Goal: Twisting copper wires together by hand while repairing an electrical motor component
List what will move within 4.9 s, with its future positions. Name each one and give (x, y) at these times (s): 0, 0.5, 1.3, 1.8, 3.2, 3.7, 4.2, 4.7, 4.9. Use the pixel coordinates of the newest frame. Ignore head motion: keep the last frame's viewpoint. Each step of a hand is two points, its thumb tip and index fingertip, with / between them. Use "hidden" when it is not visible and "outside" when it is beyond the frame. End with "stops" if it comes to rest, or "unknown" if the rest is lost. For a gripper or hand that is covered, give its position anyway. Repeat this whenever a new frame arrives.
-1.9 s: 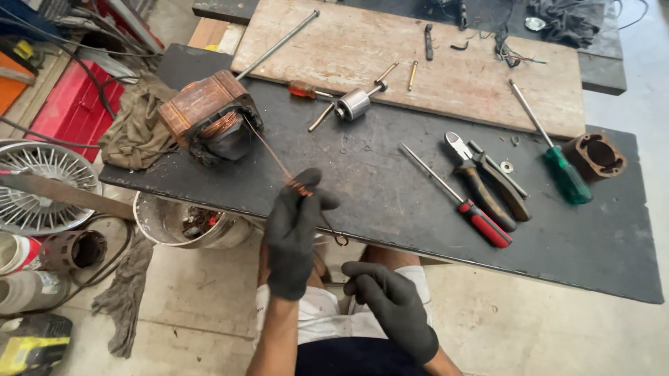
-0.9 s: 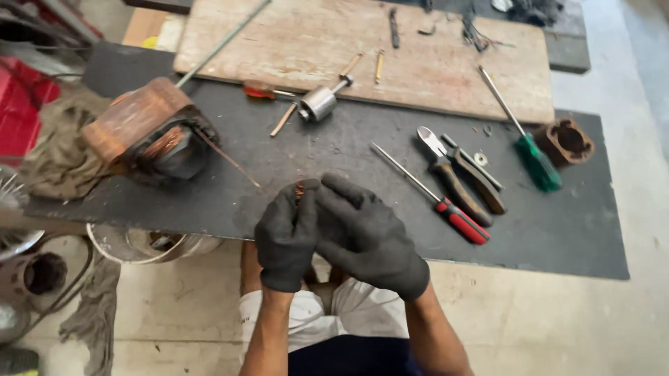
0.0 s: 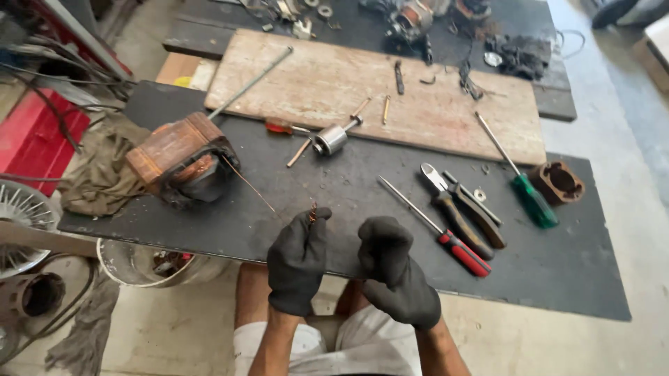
twisted copper wire bundle: (313, 215) (302, 225) (242, 302) hidden (213, 280) (218, 259) (222, 269) (236, 271) (234, 270)
left hand: (317, 219)/(324, 210) (317, 220)/(324, 211) (313, 222)/(319, 213) (304, 224)/(311, 204) (228, 176)/(258, 193) (238, 172)/(258, 191) (234, 154)/(248, 175) (240, 181)/(249, 193) (237, 198)/(243, 212)
right hand: (364, 284)/(375, 231) (346, 260)/(380, 271) (342, 256)/(347, 251) (332, 281)/(323, 230) (293, 241)/(283, 241) (294, 241)/(286, 239) (289, 246)/(285, 240) (298, 242)/(291, 216) (296, 241)/(290, 216)

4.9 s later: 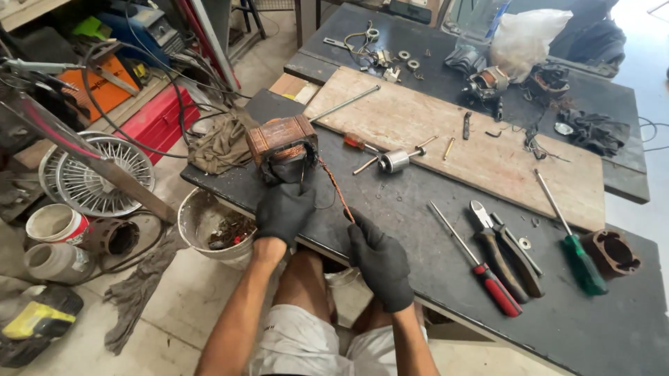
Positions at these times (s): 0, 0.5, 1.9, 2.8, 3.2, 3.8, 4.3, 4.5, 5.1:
twisted copper wire bundle: (337, 189) (361, 183) (337, 217) stops
left hand: (311, 188)/(311, 202) (258, 170)/(246, 163) (243, 118)/(268, 108) (280, 107)/(293, 119) (280, 116)/(289, 118) (297, 106)/(287, 115) (305, 114)/(294, 112) (283, 125)/(280, 113) (305, 104)/(294, 104)
right hand: (352, 229)/(351, 211) (373, 220)/(376, 197) (311, 172)/(309, 162) (311, 169)/(310, 154) (305, 173)/(302, 157) (302, 173)/(296, 157) stops

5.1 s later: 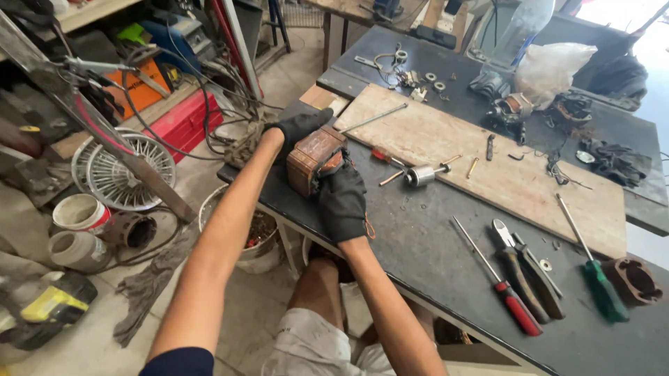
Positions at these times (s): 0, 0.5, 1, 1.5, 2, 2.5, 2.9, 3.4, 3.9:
twisted copper wire bundle: (368, 223) (368, 223) (368, 223) (368, 223) (397, 238) (405, 285) (411, 323) (419, 370) (408, 365)
left hand: (339, 119)/(327, 118) (300, 93)/(305, 117) (301, 108)/(285, 132) (276, 143)/(271, 146) (273, 157)/(276, 153) (262, 145)/(271, 142) (277, 158)/(280, 155) (315, 185)/(279, 157) (362, 224)/(359, 203)
right hand: (333, 183)/(325, 165) (331, 181)/(322, 164) (332, 181)/(321, 163) (336, 180)/(325, 161) (355, 202)/(340, 184) (430, 234)/(412, 216) (519, 363)/(499, 331) outside/(424, 359) (428, 372)/(411, 350)

